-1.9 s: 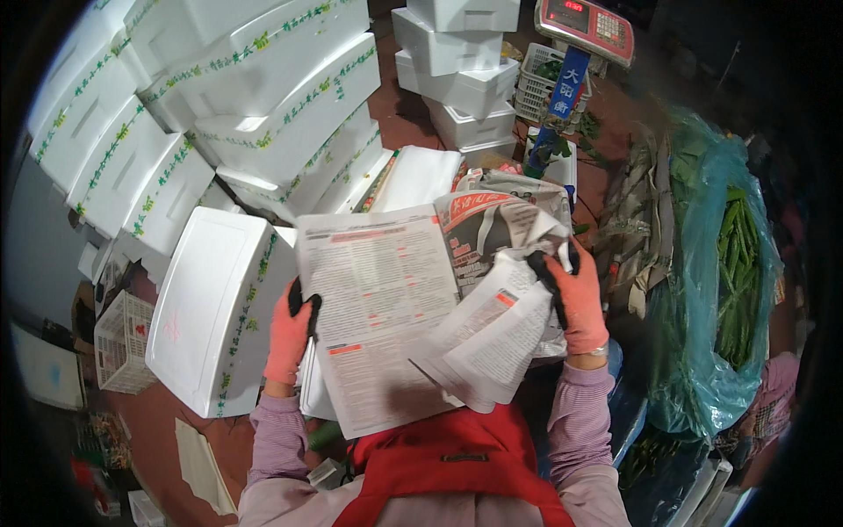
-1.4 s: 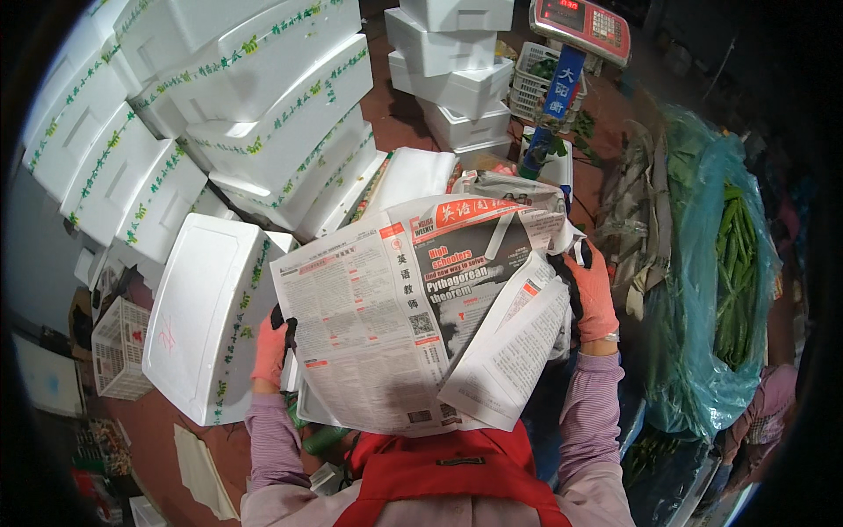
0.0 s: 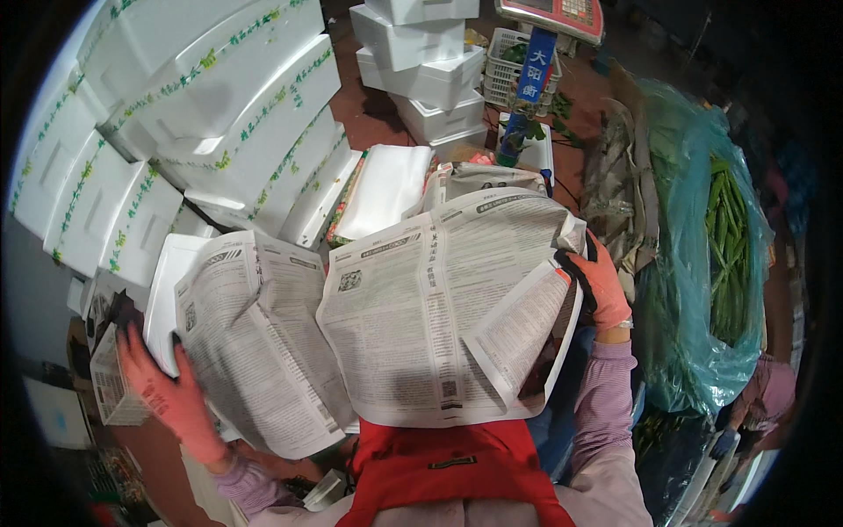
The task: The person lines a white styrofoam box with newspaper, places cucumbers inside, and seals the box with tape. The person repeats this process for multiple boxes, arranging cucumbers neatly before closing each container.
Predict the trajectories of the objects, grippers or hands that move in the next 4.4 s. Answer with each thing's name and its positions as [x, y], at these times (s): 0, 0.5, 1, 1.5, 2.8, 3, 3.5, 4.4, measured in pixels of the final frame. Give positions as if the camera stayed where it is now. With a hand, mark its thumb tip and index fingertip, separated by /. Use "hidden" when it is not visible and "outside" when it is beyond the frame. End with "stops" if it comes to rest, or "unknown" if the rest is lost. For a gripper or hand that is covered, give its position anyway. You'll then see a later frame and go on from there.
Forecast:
newspaper sheet with dense text: [421, 316] [385, 303] [399, 327] [408, 299] [492, 168] [492, 193] [489, 206] [485, 198]
creased newspaper sheet: [263, 343] [313, 287] [313, 287] [313, 287] [313, 287] [313, 287] [313, 287] [325, 444]
left hand: [172, 350]/[130, 325] [440, 339]/[439, 297] [389, 328]/[381, 302] [326, 299]/[333, 284] [445, 143]/[443, 148] [458, 159]/[450, 138] [470, 197]/[469, 168] [345, 413]/[326, 413]
right hand: [566, 253]/[569, 226] [521, 236]/[530, 197] [455, 281]/[448, 278] [471, 285]/[471, 262] [543, 156]/[541, 159] [539, 165]/[549, 157] [529, 196]/[529, 183] [575, 294]/[566, 265]

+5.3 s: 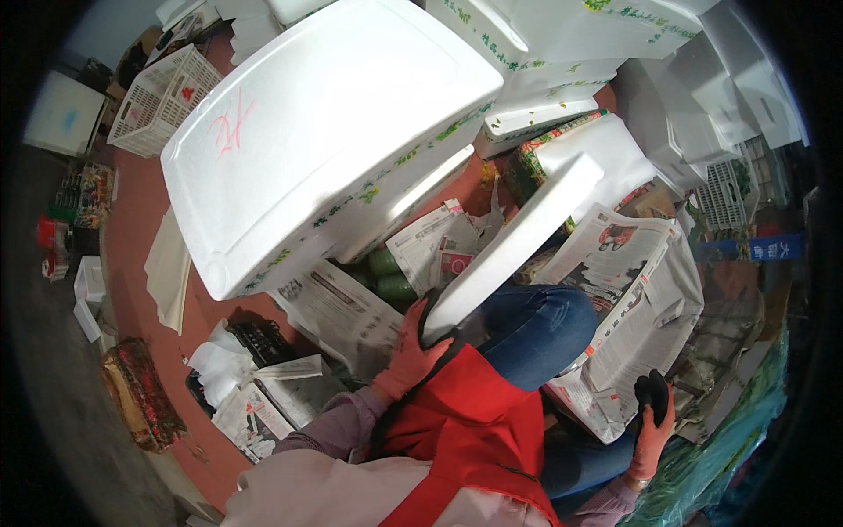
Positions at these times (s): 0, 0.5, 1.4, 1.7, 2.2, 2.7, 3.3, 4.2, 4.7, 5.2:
creased newspaper sheet: [336, 314] [336, 314] [336, 314] [336, 314] hidden hidden hidden [327, 308] [352, 297] [352, 297]
white styrofoam lid: [511, 248] [487, 189] stops
green plastic bottle: hidden [334, 318] [371, 330] [486, 313] [732, 360] [658, 274] [656, 283] [661, 300] stops
green plastic bottle: hidden hidden hidden hidden hidden hidden hidden hidden [378, 266] [376, 292]
left hand: [445, 342]/[424, 305] [388, 309]/[373, 288] [364, 349]/[369, 338] [452, 412]/[447, 320] [628, 292]/[627, 238] [605, 288]/[617, 249] [637, 302]/[633, 252] [381, 324]/[372, 308] [377, 291]/[366, 265] [400, 283]/[387, 259]
right hand: [647, 409]/[659, 376] [636, 400]/[646, 368] [631, 403]/[641, 368] [546, 415]/[593, 343] [694, 360]/[726, 354] [637, 281]/[665, 269] [636, 292]/[663, 276] [634, 396]/[644, 367] [630, 393]/[641, 362] [628, 400]/[638, 372]

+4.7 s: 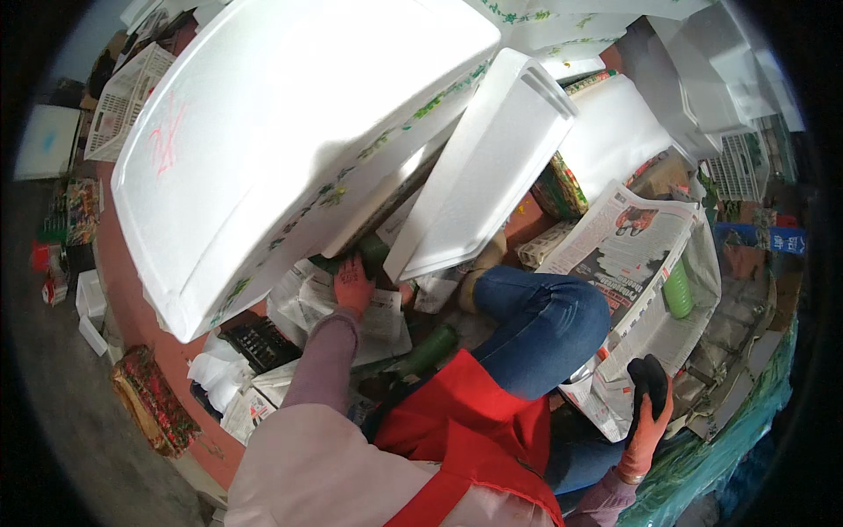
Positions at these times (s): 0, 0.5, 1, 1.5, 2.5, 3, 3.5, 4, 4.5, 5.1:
newspaper sheet with dense text: [701, 263] [701, 263] [701, 263] [701, 263] [701, 263] [701, 263] [701, 263] [701, 263] [683, 233] [654, 287]
green plastic bottle: [371, 250] [368, 285] [364, 345] [665, 365] [676, 290] [643, 283] [657, 297] [665, 295] [649, 290] hidden
left hand: [372, 278]/[358, 251] [396, 267]/[381, 242] [349, 397]/[364, 369] [578, 444]/[609, 434] [549, 407]/[571, 393] [558, 419]/[580, 397] [551, 409]/[570, 394] [640, 336]/[662, 292] [642, 300]/[659, 263] [664, 274]/[654, 245]
right hand: [645, 398]/[658, 364] [642, 404]/[654, 373] [598, 418]/[616, 377] [682, 370]/[678, 348] [660, 309]/[692, 296] [624, 284]/[653, 262] [674, 296]/[669, 292] [704, 324]/[704, 318] [707, 260]/[711, 263] [635, 327]/[632, 318]

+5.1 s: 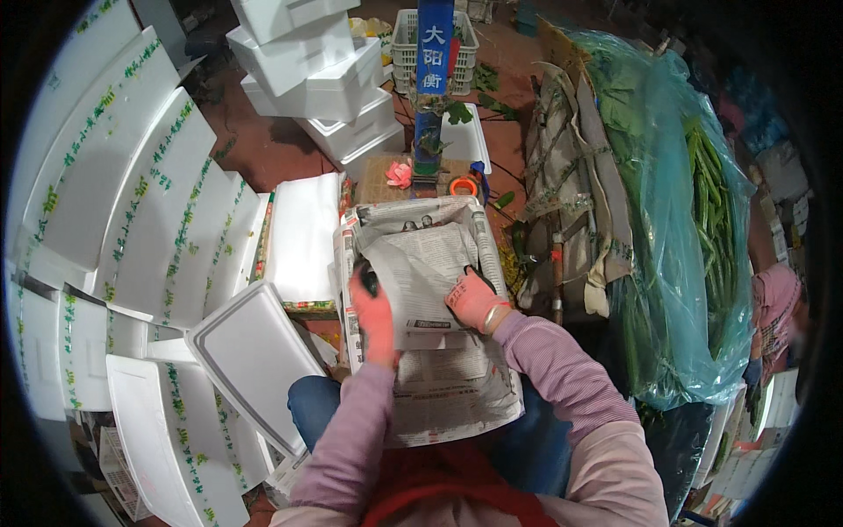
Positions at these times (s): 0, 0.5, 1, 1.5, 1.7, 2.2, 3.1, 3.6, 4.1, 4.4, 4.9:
newspaper sheet with dense text: [421, 277] [411, 282] [406, 265] [416, 256] stops
large blue-green plastic bag: [678, 224] [678, 224] [678, 224] [678, 224] [678, 224] [678, 224] [678, 224] [678, 224] [665, 259] [662, 273] [672, 261]
left hand: [378, 286]/[361, 277] [375, 308]/[383, 303] [371, 297]/[380, 280] [416, 276]/[395, 250] [415, 269]/[394, 241] [433, 433]/[444, 403] [437, 414]/[443, 383] [483, 426]/[492, 381] [648, 330]/[658, 310] [610, 355]/[616, 339] [608, 359]/[622, 344]
right hand: [459, 306]/[455, 303] [443, 304]/[430, 249] [435, 301]/[433, 256] [441, 287]/[427, 259] [426, 296]/[428, 255] [454, 445]/[458, 437] [468, 460]/[468, 437] [700, 435]/[714, 417] [630, 394]/[644, 374] [610, 422]/[623, 403] [649, 342]/[659, 319]

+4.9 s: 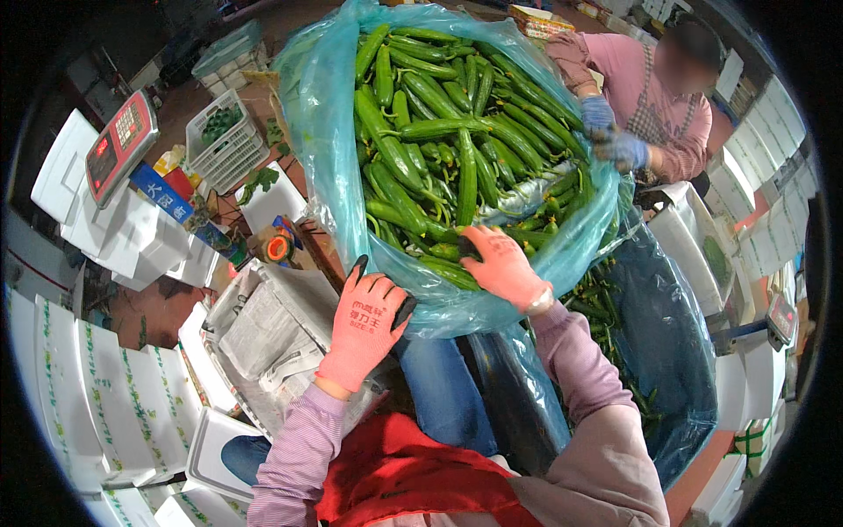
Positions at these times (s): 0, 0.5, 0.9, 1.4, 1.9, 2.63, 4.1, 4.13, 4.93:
curved green cucumber: [448, 273] [437, 260] [435, 184] [331, 285] [282, 376] [246, 436] [298, 403] stops
green cucumber: hidden hidden hidden [464, 99] [287, 357] [294, 406] hidden hidden [280, 409]
green cucumber: hidden hidden hidden hidden hidden hidden [500, 200] [503, 186] [378, 367]
green cucumber: hidden hidden hidden hidden hidden hidden [513, 247] [513, 247] [453, 270]
left hand: [405, 315]/[403, 294] [429, 291]/[428, 257] [473, 226]/[449, 190] [341, 295]/[351, 265] [302, 388]/[311, 364] [226, 441]/[234, 420] [284, 351]/[267, 325] [295, 345]/[278, 316] [376, 358]/[411, 339]
right hand: [464, 260]/[462, 232] [463, 274]/[453, 239] [480, 116]/[456, 92] [464, 125]/[471, 87] [340, 411]/[312, 368] [308, 421]/[303, 404] [512, 174]/[524, 155] [515, 167]/[526, 146] [483, 317]/[462, 269]

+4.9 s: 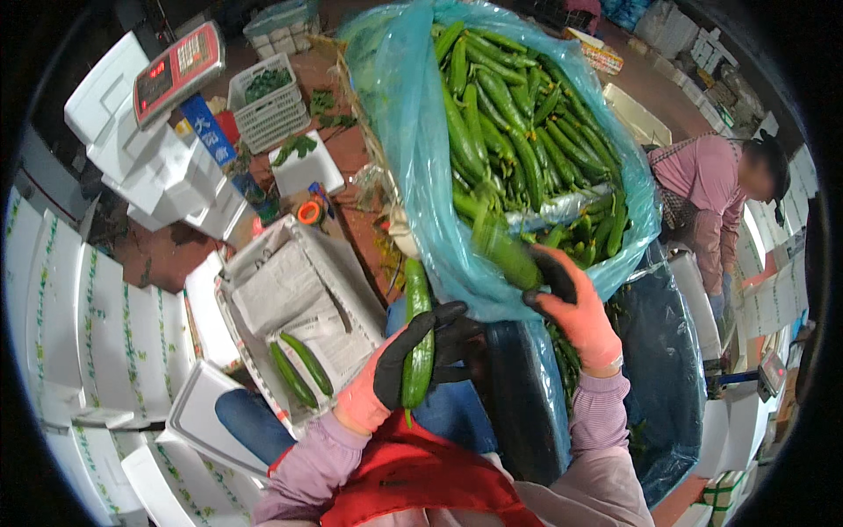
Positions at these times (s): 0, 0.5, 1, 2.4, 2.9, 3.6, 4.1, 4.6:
green cucumber: [418, 336] [352, 342] [304, 358] [312, 360] [304, 362] stops
green cucumber: [507, 253] [380, 333] [331, 335] [315, 356] stops
green cucumber with yellow blossom: hidden hidden hidden [518, 163] [513, 238] [357, 331] [384, 367] [410, 361]
green cucumber: hidden hidden hidden hidden hidden [529, 244] [403, 371] [395, 369]
left hand: [422, 324]/[455, 313] [380, 364]/[385, 338] [313, 348]/[318, 344] [312, 345]/[291, 331] [346, 310]/[361, 285] [386, 355]/[386, 320] [414, 396]/[389, 359] [416, 405]/[393, 366]
right hand: [531, 300]/[519, 251] [406, 395]/[405, 331] [343, 355]/[343, 325] [517, 250]/[505, 216] [540, 279]/[526, 234] [550, 274]/[563, 250] [383, 342]/[374, 309] [422, 319]/[415, 311]

